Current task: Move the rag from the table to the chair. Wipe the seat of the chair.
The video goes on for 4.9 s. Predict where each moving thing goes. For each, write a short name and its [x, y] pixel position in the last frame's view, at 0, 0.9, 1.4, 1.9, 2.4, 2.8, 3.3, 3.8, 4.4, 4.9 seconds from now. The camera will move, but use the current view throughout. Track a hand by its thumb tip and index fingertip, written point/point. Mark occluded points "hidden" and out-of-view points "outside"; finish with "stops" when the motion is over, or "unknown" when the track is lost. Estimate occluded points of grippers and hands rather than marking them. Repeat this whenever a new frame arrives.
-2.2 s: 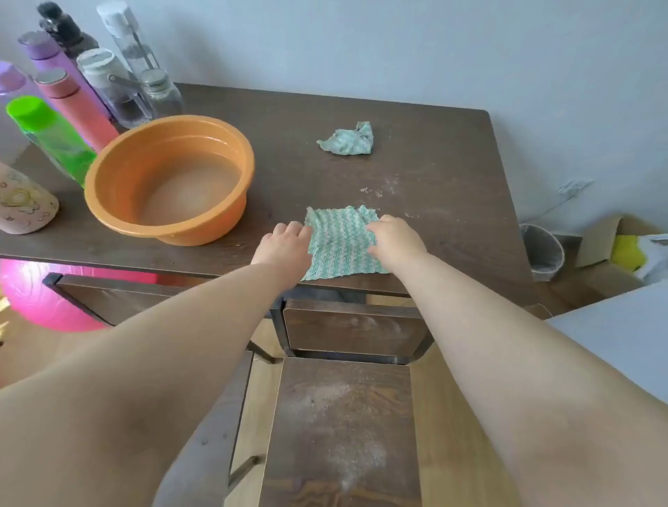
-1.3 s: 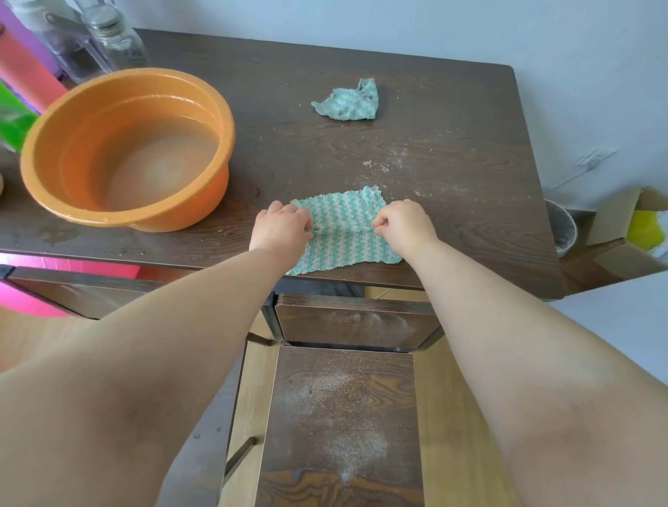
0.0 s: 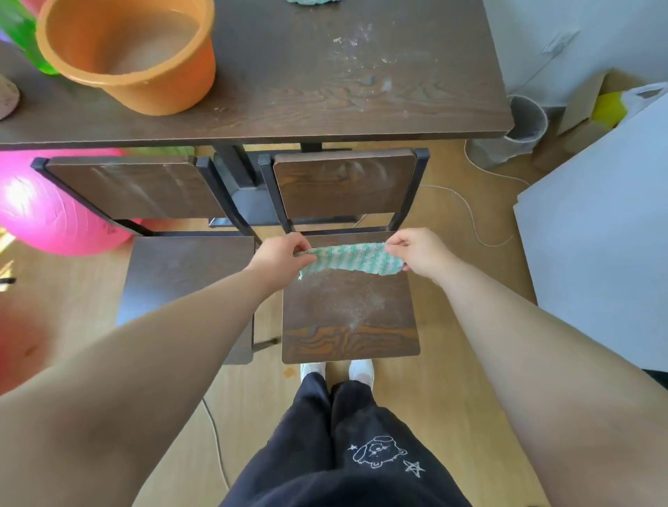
teal and white striped rag: [351, 258] [353, 304] [350, 292] [351, 291] [349, 292] [339, 289] [325, 290] [323, 288] [285, 243] [290, 265]
left hand: [314, 253]/[307, 254] [327, 298]/[324, 300] [327, 279]/[322, 279] [324, 285]/[314, 265] [321, 295]/[311, 272] [315, 296]/[303, 272] [302, 299]/[287, 276] [288, 295]/[276, 276] [281, 310]/[271, 297] [283, 309]/[272, 290]
right hand: [389, 244]/[386, 245] [379, 295]/[378, 296] [374, 275]/[375, 277] [379, 282]/[387, 280] [372, 288]/[378, 293] [353, 284]/[356, 283] [325, 291]/[329, 282] [327, 292]/[324, 281] [287, 240]/[289, 238] [295, 267]/[290, 258]

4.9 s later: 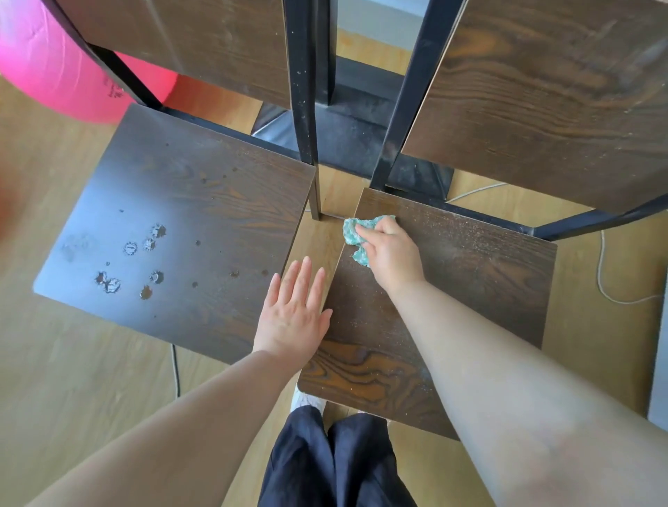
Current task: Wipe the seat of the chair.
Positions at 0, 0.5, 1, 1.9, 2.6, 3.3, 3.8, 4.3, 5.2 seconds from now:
teal and white striped rag: [360, 236] [341, 323] [325, 392] [368, 205] [326, 308] [332, 354] [410, 202] [390, 223] [355, 373]
left hand: [328, 307]/[318, 267] [315, 314]/[301, 275] [310, 309]/[299, 269] [335, 233]/[322, 198] [292, 285]/[282, 248] [310, 303]/[303, 263] [360, 242]/[352, 209] [351, 250]/[343, 217] [328, 342]/[325, 305]
right hand: [367, 241]/[363, 224] [346, 336]/[338, 315] [336, 414]/[322, 391] [374, 210]/[373, 188] [327, 312]/[320, 297] [342, 355]/[330, 337] [418, 197]/[412, 186] [393, 222]/[388, 211] [359, 383]/[353, 368]

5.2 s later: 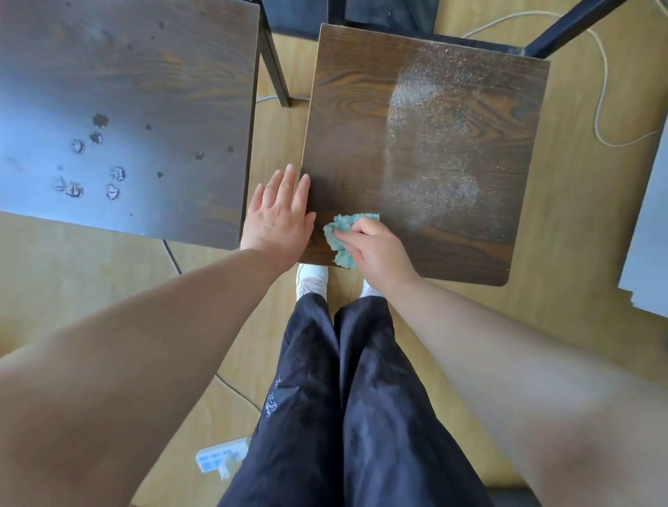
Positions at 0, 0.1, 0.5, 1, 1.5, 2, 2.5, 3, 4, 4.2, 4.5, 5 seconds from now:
teal and white striped rag: [342, 236] [341, 249] [366, 226] [432, 54] [399, 90] [370, 205] [357, 249] [524, 73] [435, 123] [416, 155] [392, 214] [407, 230]
left hand: [309, 208]/[300, 173] [309, 204]/[300, 169] [325, 140]/[316, 98] [346, 84]/[338, 40] [346, 106]/[338, 66] [342, 135]/[337, 96] [346, 151]/[342, 109] [368, 106]/[360, 63] [362, 99]/[354, 56] [355, 116]/[350, 76] [354, 150]/[351, 110] [377, 163]/[375, 121]
right hand: [348, 244]/[340, 233] [343, 257]/[339, 250] [376, 219]/[368, 205] [452, 30]/[450, 28] [405, 92]/[400, 76] [377, 210]/[370, 199] [367, 253]/[356, 238] [541, 67]/[543, 52] [442, 129]/[432, 112] [425, 162]/[413, 147] [404, 229]/[390, 212] [414, 231]/[403, 226]

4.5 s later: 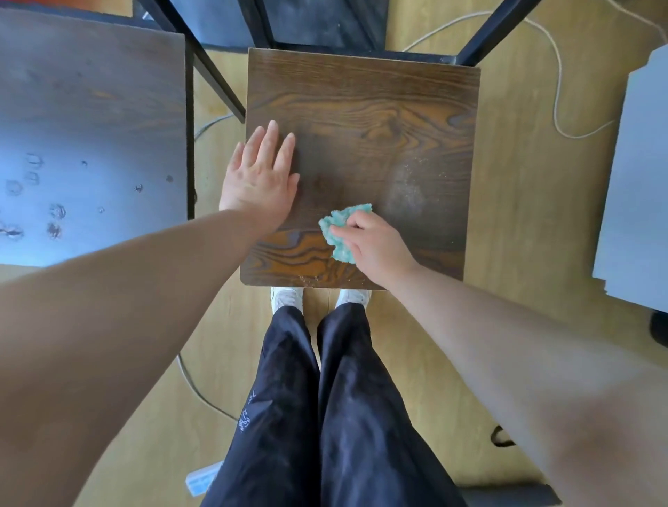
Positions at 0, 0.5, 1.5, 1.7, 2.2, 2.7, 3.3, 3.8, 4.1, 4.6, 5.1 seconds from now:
teal and white striped rag: [339, 230] [351, 245] [428, 139] [400, 175] [351, 266] [429, 181] [450, 139] [424, 222] [390, 271] [420, 278] [447, 269]
left hand: [290, 171]/[284, 131] [312, 183]/[307, 141] [369, 126]/[365, 87] [350, 127]/[348, 88] [330, 166]/[326, 128] [345, 160]/[342, 119] [378, 140]/[375, 101] [368, 168]/[370, 128] [332, 215]/[339, 176] [332, 237]/[342, 197] [355, 234]/[364, 196]
right hand: [352, 243]/[337, 227] [357, 247]/[349, 241] [433, 147]/[427, 131] [408, 184]/[396, 168] [362, 284]/[349, 262] [443, 184]/[432, 169] [457, 143]/[460, 116] [434, 233]/[432, 204] [398, 283]/[400, 254] [432, 286]/[446, 258] [447, 266]/[457, 255]

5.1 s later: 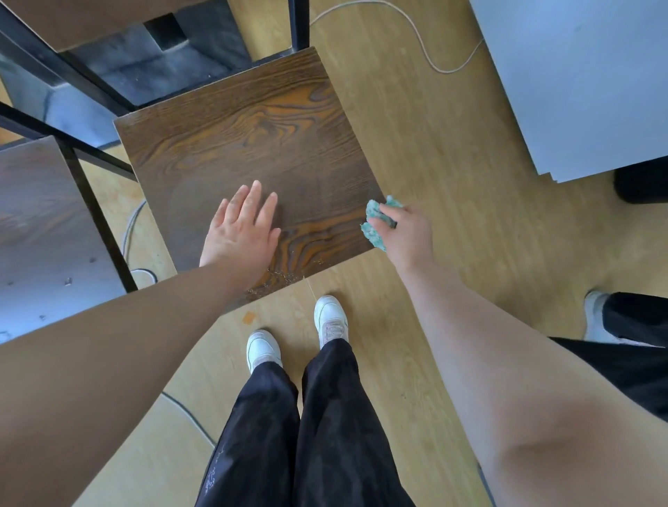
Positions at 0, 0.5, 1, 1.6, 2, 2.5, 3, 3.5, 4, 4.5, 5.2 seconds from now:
teal and white striped rag: [378, 221] [345, 230] [278, 273] [217, 312] [340, 222] [364, 200] [312, 207] [224, 254] [205, 315] [312, 154] [296, 166]
left hand: [273, 226]/[266, 192] [249, 230]/[240, 197] [186, 263]/[173, 230] [160, 281]/[144, 248] [205, 231]/[190, 195] [233, 214]/[218, 181] [194, 240]/[178, 208] [142, 283]/[122, 254] [139, 291]/[116, 260] [190, 233]/[172, 201] [202, 224]/[186, 193]
right hand: [375, 218]/[381, 204] [351, 231]/[349, 215] [284, 277]/[276, 261] [226, 306]/[215, 300] [349, 220]/[343, 207] [373, 193]/[364, 182] [318, 198]/[313, 188] [228, 249]/[220, 242] [213, 314]/[201, 309] [314, 155]/[311, 144] [303, 169]/[296, 159]

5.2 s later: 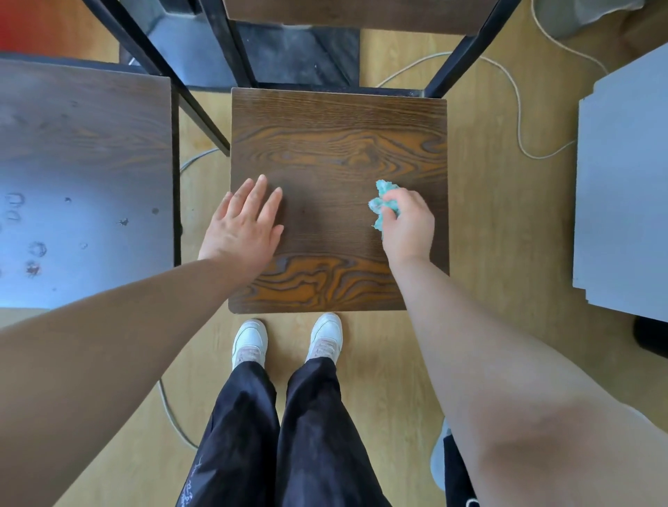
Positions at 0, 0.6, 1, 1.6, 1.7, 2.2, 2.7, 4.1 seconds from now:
teal and white striped rag: [382, 204] [248, 291] [235, 303] [418, 173] [423, 168] [418, 157] [337, 194] [282, 242]
left hand: [276, 224]/[272, 187] [200, 265]/[195, 226] [196, 280]/[191, 240] [269, 235]/[265, 197] [290, 223]/[287, 184] [334, 180]/[333, 143] [254, 209]/[249, 174] [227, 223]/[221, 188]
right hand: [388, 210]/[385, 197] [259, 306]/[249, 300] [248, 316]/[238, 308] [429, 181]/[423, 166] [432, 176]/[426, 160] [426, 164]/[421, 149] [346, 200]/[339, 187] [298, 242]/[287, 230]

